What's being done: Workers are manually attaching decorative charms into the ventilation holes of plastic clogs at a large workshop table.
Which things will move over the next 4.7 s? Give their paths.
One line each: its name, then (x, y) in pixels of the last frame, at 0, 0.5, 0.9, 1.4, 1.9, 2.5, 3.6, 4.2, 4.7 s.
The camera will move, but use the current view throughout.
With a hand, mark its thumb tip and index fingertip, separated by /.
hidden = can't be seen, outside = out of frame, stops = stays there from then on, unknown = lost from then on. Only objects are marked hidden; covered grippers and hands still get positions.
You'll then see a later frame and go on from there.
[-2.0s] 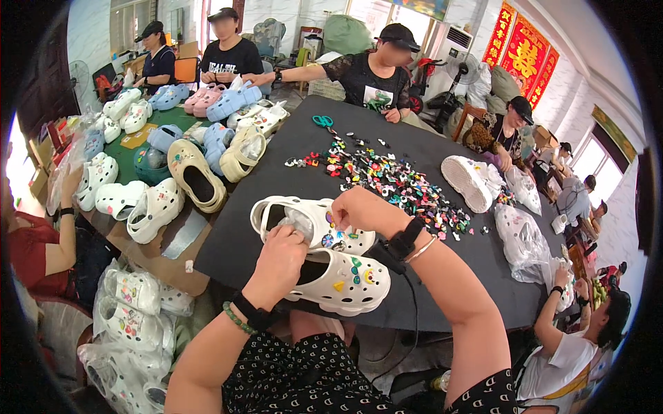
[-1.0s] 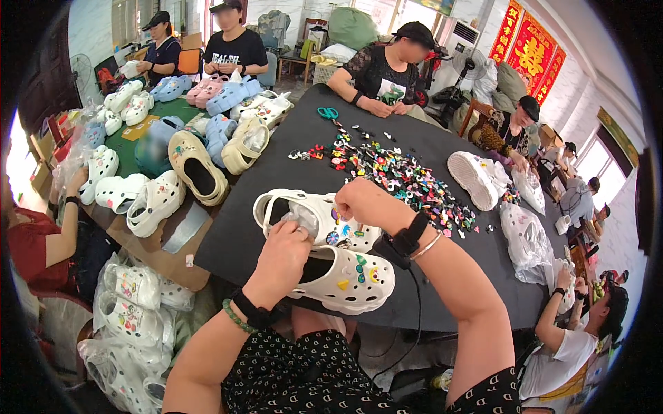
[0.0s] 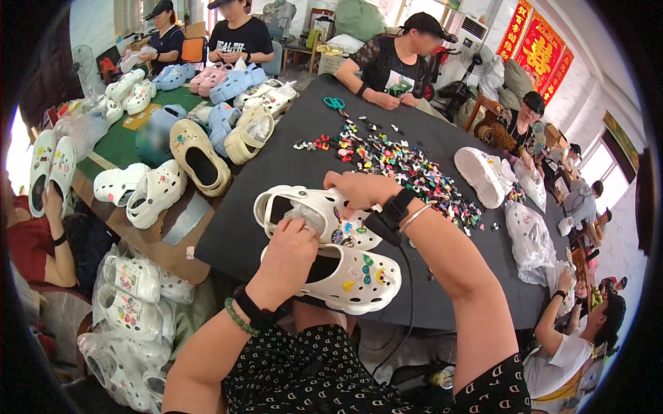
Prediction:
pair of white clogs with colorful charms: (331, 247) (337, 263) (338, 268) (334, 268) (331, 265) (324, 263) (316, 276) (337, 263) (348, 243)
left hand: (307, 253)/(313, 243) (331, 228)/(305, 223) (330, 232)/(305, 227) (332, 233)/(308, 227) (332, 234)/(309, 227) (324, 241)/(307, 236) (310, 260)/(303, 237) (299, 248)/(299, 230) (295, 221)/(302, 199)
right hand: (348, 218)/(331, 187) (344, 223)/(340, 181) (345, 224)/(342, 187) (349, 224)/(349, 219) (349, 223)/(350, 219) (345, 229)/(331, 181) (414, 232)/(418, 227) (403, 273)/(403, 268) (402, 275)/(402, 268)

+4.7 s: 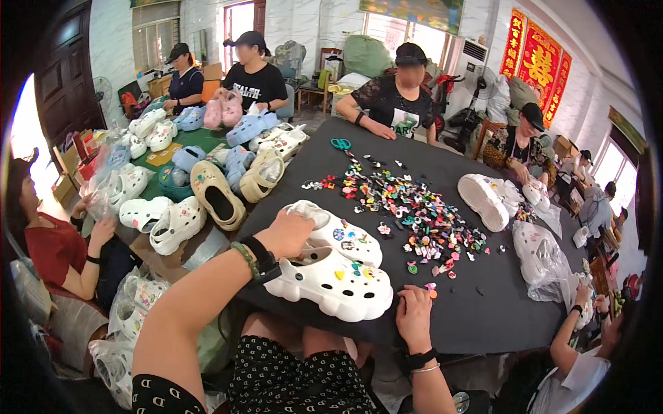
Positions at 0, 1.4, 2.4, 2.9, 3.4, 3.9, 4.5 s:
pair of white clogs with colorful charms: (331, 263) (305, 284) (240, 179) (177, 173) (173, 181) stops
left hand: (302, 252)/(309, 232) (304, 276)/(299, 270) (205, 174)/(210, 168) (170, 182)/(165, 182) (197, 240)/(189, 230) (116, 307)/(99, 308) (111, 305)/(115, 303)

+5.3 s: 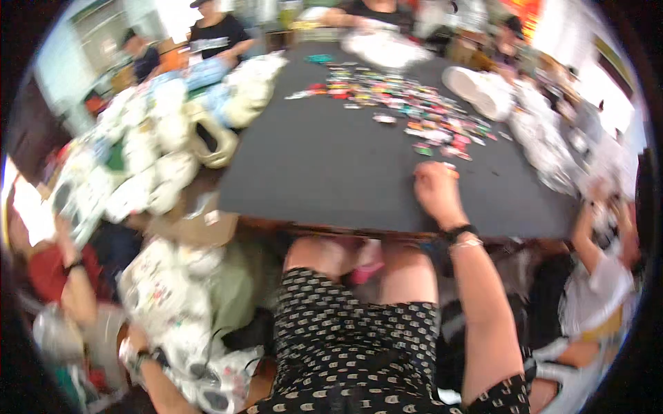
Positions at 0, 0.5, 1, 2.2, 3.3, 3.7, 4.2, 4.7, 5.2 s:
bagged white clogs with red and pink charms: (161, 285) (111, 323) (280, 226) (309, 105) (322, 112) (322, 112) (322, 112) (312, 113) (323, 141)
bagged white clogs with assorted charms: (202, 362) (155, 395) (245, 364) (319, 193) (343, 207) (503, 165) (522, 134) (539, 182) (534, 178)
left hand: (140, 327)/(138, 326) (129, 326)/(132, 329) (131, 220)/(122, 184) (291, 97)/(278, 108) (286, 175)/(265, 171) (322, 162)/(287, 156) (302, 129)/(300, 93) (314, 166)/(319, 119) (297, 183)/(319, 176)
right hand: (424, 178)/(421, 174) (433, 180)/(430, 174) (423, 182)/(423, 177) (412, 187)/(414, 180) (347, 253)/(355, 229) (381, 291)/(389, 205) (548, 186)/(534, 167) (528, 200)/(518, 191) (469, 207)/(458, 201)

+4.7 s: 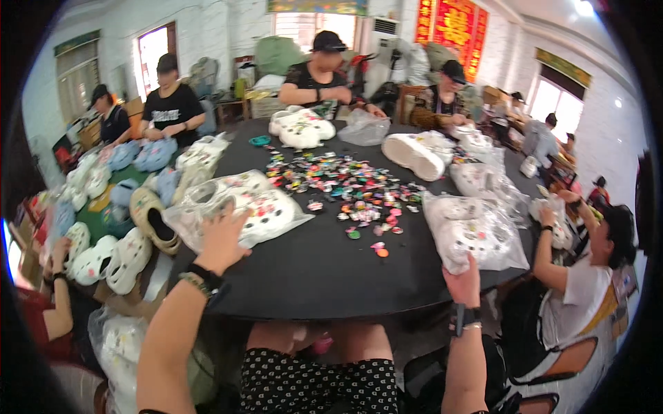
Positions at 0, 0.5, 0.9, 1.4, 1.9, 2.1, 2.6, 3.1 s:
bagged white clogs with red and pink charms: (238, 209) (246, 239) (248, 257) (246, 259) (263, 268) (260, 273) (262, 276) (260, 263)
left hand: (245, 258)/(244, 214) (227, 279)/(246, 271) (191, 288)/(187, 264) (182, 273)/(183, 274) (202, 320)/(204, 315) (234, 346)/(236, 339) (258, 351)/(259, 344) (274, 335)/(285, 334)
right hand: (465, 253)/(454, 246) (393, 282)/(382, 277) (328, 298)/(327, 300) (327, 305)/(328, 305) (366, 282)/(367, 282) (365, 275)/(366, 273) (323, 303)/(309, 306) (324, 278)/(330, 255)

